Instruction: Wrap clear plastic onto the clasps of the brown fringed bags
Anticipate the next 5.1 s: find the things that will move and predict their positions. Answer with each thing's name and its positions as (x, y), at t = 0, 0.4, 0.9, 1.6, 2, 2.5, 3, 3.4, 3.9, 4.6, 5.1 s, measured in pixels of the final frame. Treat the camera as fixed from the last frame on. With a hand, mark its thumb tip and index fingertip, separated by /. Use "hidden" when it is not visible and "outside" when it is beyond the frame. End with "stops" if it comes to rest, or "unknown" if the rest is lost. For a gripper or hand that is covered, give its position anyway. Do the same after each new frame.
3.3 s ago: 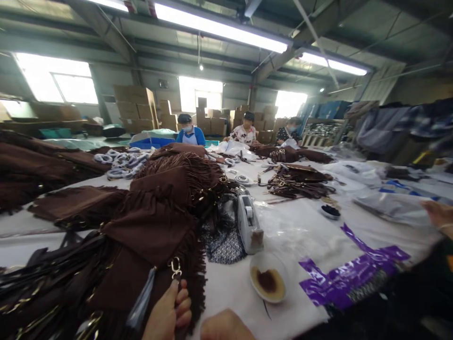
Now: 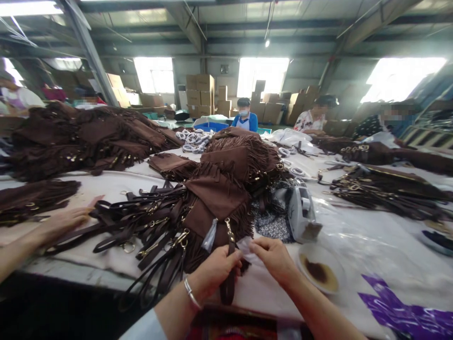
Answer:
brown fringed bag with wrist strap: (216, 206) (216, 205) (215, 205) (214, 204) (214, 201) (209, 203) (207, 202) (208, 202) (209, 203) (212, 204) (213, 205)
clear plastic sleeve: (247, 249) (262, 285) (259, 287) (254, 298) (252, 274) (251, 261) (244, 260) (241, 261) (240, 261) (249, 269) (244, 280)
left hand: (245, 254)/(243, 263) (240, 248)/(241, 251) (240, 254)/(244, 252) (228, 219)/(233, 224) (232, 219)/(234, 220) (227, 222)/(231, 223) (228, 227)/(229, 227) (232, 229)/(234, 235) (234, 232)/(237, 237) (229, 222)/(231, 223) (224, 228)/(234, 233)
right hand: (249, 245)/(248, 253) (254, 273)/(256, 286) (252, 274)/(251, 285) (249, 278)/(248, 288) (241, 240)/(243, 254) (231, 219)/(229, 224) (229, 226)/(221, 221) (228, 219)/(228, 222) (239, 229)/(242, 239) (240, 263)/(248, 273) (235, 265)/(241, 276)

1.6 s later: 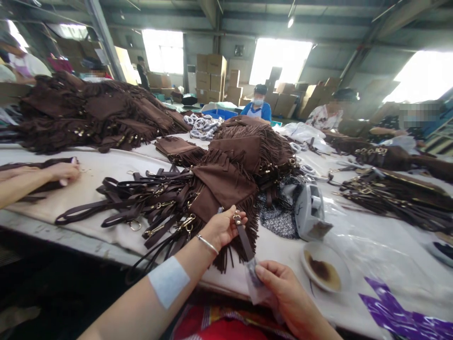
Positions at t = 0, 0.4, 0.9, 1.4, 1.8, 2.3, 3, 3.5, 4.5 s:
clear plastic sleeve: (260, 288) (257, 264) (257, 252) (249, 250) (246, 250) (245, 250) (254, 259) (249, 269) (245, 278)
left hand: (236, 208)/(240, 214) (240, 208)/(242, 210) (235, 211)/(239, 213) (235, 216)/(237, 216) (240, 219)/(241, 225) (241, 222)/(244, 227) (237, 211)/(239, 213) (232, 217)/(241, 223) (224, 200)/(231, 208)
right hand: (257, 268)/(254, 277) (248, 231)/(248, 244) (239, 208)/(236, 214) (236, 215)/(228, 210) (235, 209)/(235, 211) (246, 220)/(248, 230) (247, 252)/(253, 263) (241, 254)/(246, 265) (234, 254)/(238, 266)

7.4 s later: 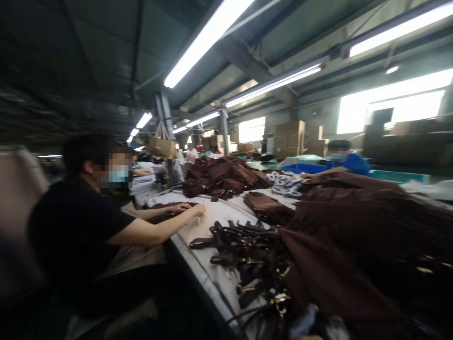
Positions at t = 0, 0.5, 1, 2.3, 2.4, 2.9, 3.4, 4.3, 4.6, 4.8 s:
clear plastic sleeve: hidden hidden (325, 330) outside outside outside outside outside outside outside

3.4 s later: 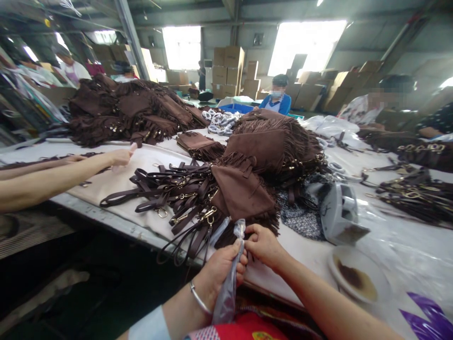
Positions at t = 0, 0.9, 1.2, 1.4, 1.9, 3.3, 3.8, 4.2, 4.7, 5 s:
clear plastic sleeve: (231, 276) (293, 267) (291, 268) (289, 269) (295, 199) (283, 210) stops
piece of clear tape: hidden hidden hidden hidden hidden (360, 227) (309, 230) (265, 227) stops
left hand: (244, 240)/(246, 253) (263, 242)/(265, 246) (262, 241)/(262, 244) (258, 237)/(258, 243) (267, 221)/(266, 229) (262, 219)/(265, 225) (260, 224)/(264, 229) (262, 228)/(261, 232) (263, 229)/(263, 234) (262, 224)/(264, 230)
right hand: (245, 244)/(243, 235) (265, 236)/(266, 244) (263, 236)/(263, 246) (262, 240)/(264, 249) (286, 216)/(281, 224) (361, 228)/(362, 236) (314, 229)/(314, 237) (266, 226)/(271, 235) (267, 229)/(270, 237) (265, 225)/(270, 235)

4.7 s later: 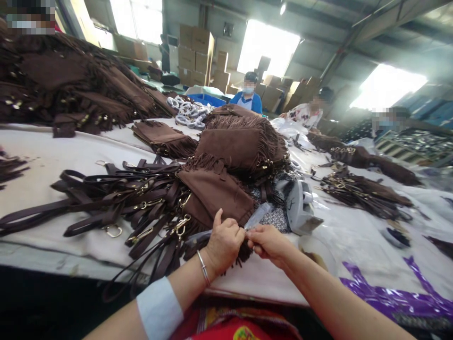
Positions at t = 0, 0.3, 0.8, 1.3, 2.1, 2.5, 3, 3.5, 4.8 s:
brown fringed bag with wrist strap: (214, 197) (217, 197) (213, 195) (212, 194) (222, 203) (225, 205) (225, 207) stops
clear plastic sleeve: (258, 216) (259, 216) (253, 190) (250, 190) (246, 268) (247, 272) (245, 274) (251, 280) (244, 272)
left hand: (243, 235)/(242, 239) (242, 231)/(244, 236) (238, 215)/(239, 223) (235, 221)/(234, 231) (232, 257)/(245, 244) (243, 263)/(236, 262) (239, 267)/(235, 268) (235, 261)/(234, 267) (240, 262)/(236, 274)
right hand: (246, 234)/(250, 243) (245, 232)/(250, 240) (240, 218)/(235, 218) (242, 218)/(236, 225) (248, 279)/(251, 287) (251, 278)/(250, 283) (249, 284)/(248, 290) (249, 284)/(248, 290) (252, 284)/(252, 292)

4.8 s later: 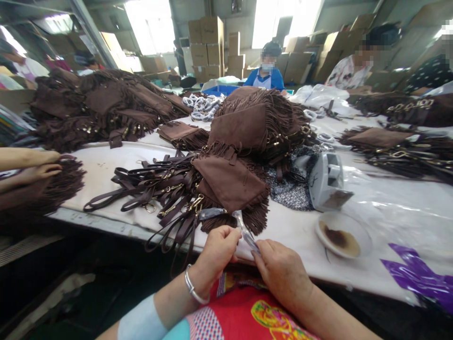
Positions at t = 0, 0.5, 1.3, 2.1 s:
clear plastic sleeve: (249, 240) (250, 242) (269, 268) (260, 263)
left hand: (243, 230)/(241, 240) (240, 234)/(241, 238) (241, 242)/(245, 241) (248, 225)/(250, 232)
right hand: (258, 251)/(258, 257) (257, 252)/(258, 258) (257, 247)/(261, 256) (248, 248)/(249, 259)

